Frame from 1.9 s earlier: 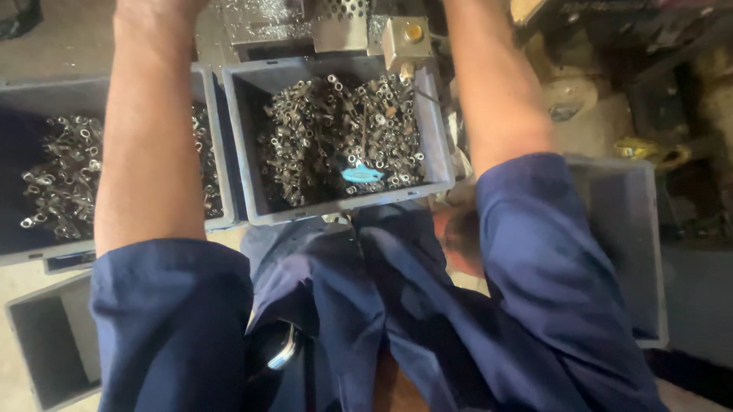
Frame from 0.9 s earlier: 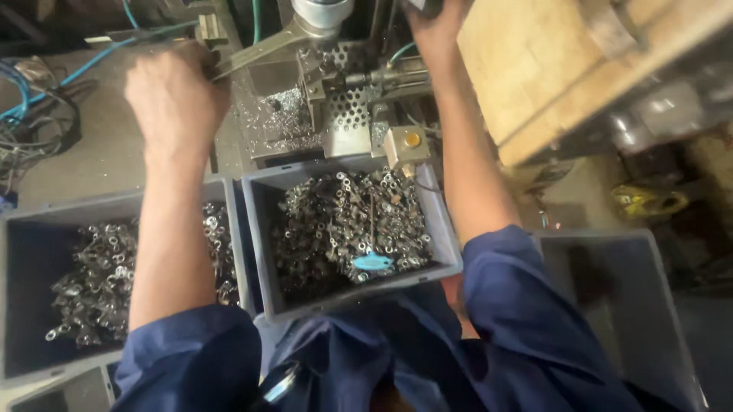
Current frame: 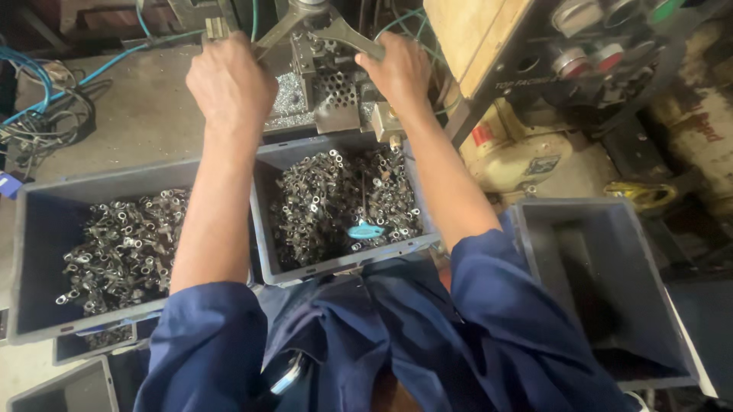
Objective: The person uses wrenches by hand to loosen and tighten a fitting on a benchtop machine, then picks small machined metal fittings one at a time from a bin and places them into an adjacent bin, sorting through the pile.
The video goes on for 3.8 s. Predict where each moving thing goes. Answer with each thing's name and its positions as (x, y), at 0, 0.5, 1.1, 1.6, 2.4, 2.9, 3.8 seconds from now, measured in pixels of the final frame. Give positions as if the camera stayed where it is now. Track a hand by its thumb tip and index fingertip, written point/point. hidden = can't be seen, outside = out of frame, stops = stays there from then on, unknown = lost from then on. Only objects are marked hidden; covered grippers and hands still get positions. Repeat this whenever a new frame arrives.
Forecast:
right hand: (358, 59)/(378, 50) (365, 69)/(375, 50) (371, 52)/(376, 35) (369, 65)/(376, 46) (372, 44)/(376, 26) stops

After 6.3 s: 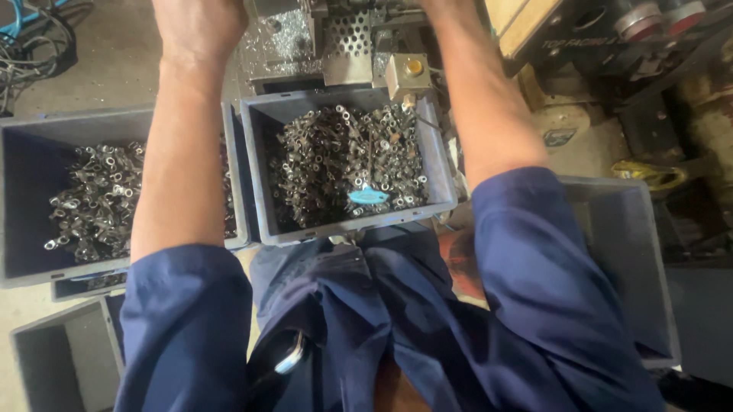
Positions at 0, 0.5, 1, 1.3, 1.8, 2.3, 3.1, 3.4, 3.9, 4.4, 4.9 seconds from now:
long open-end wrench: hidden outside outside outside (272, 98) (250, 160) (219, 61) (234, 72) stops
flat hook spanner: hidden hidden hidden outside (351, 131) (273, 160) (224, 70) (239, 78) stops

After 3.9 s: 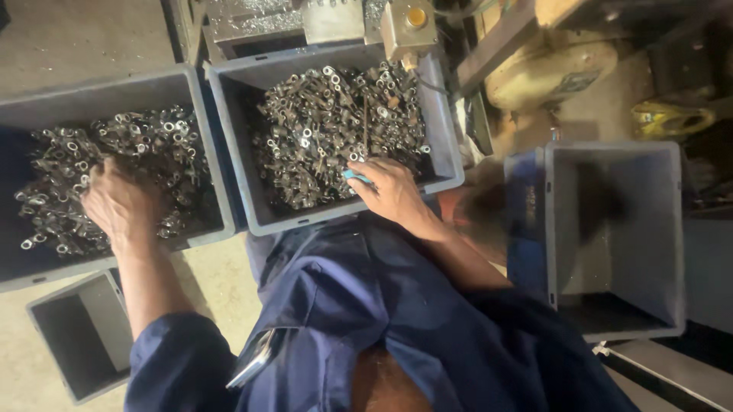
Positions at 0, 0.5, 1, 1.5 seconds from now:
left hand: (133, 172)/(124, 170) (126, 173)/(118, 166) (135, 190)/(130, 171) (126, 183)/(127, 183)
right hand: (351, 181)/(352, 166) (357, 183)/(357, 168) (355, 184)/(356, 167) (420, 139)/(400, 68)

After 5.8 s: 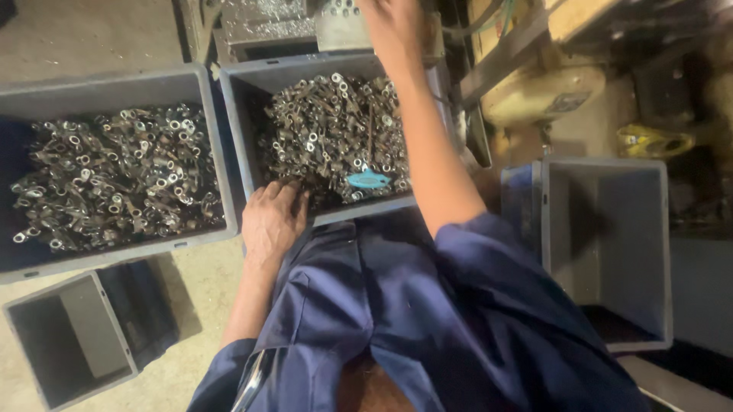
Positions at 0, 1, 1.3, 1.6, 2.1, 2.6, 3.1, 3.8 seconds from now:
left hand: (305, 193)/(296, 183) (294, 190)/(289, 182) (296, 191)/(290, 184) (271, 185)/(265, 178) (161, 181)/(142, 171) (169, 191)/(157, 186) (184, 202)/(170, 196) (188, 203)/(174, 195)

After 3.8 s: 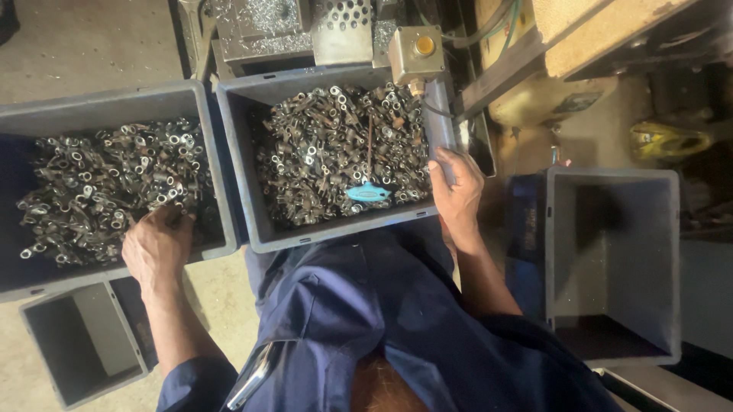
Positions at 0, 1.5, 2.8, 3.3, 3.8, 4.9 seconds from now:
small metal eye fitting: hidden hidden hidden hidden (341, 24) (359, 88)
small metal eye fitting: (172, 216) (163, 219) (163, 222) (162, 221) (163, 222) (155, 227)
left hand: (191, 215)/(177, 207) (172, 215)/(170, 214) (173, 219)/(168, 216) (172, 218)/(167, 215) (172, 217)/(170, 214) (166, 219)/(165, 215)
right hand: (433, 162)/(440, 151) (357, 88)/(351, 68) unknown

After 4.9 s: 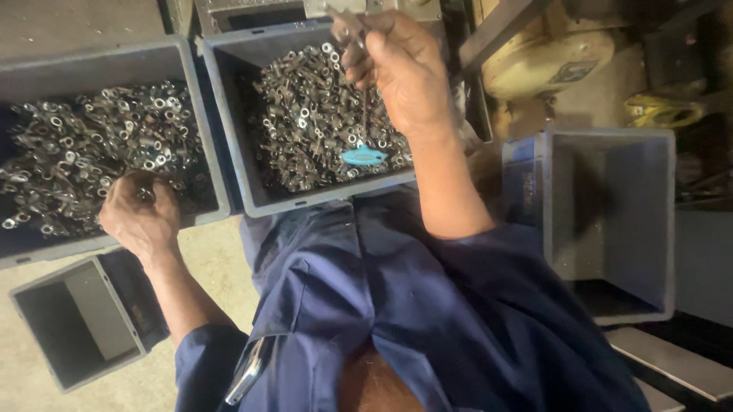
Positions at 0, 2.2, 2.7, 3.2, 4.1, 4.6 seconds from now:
left hand: (155, 186)/(154, 182) (258, 168)/(248, 156) (258, 168)/(248, 155) (257, 169)/(248, 156) (220, 163)/(207, 150) (148, 171)/(125, 162)

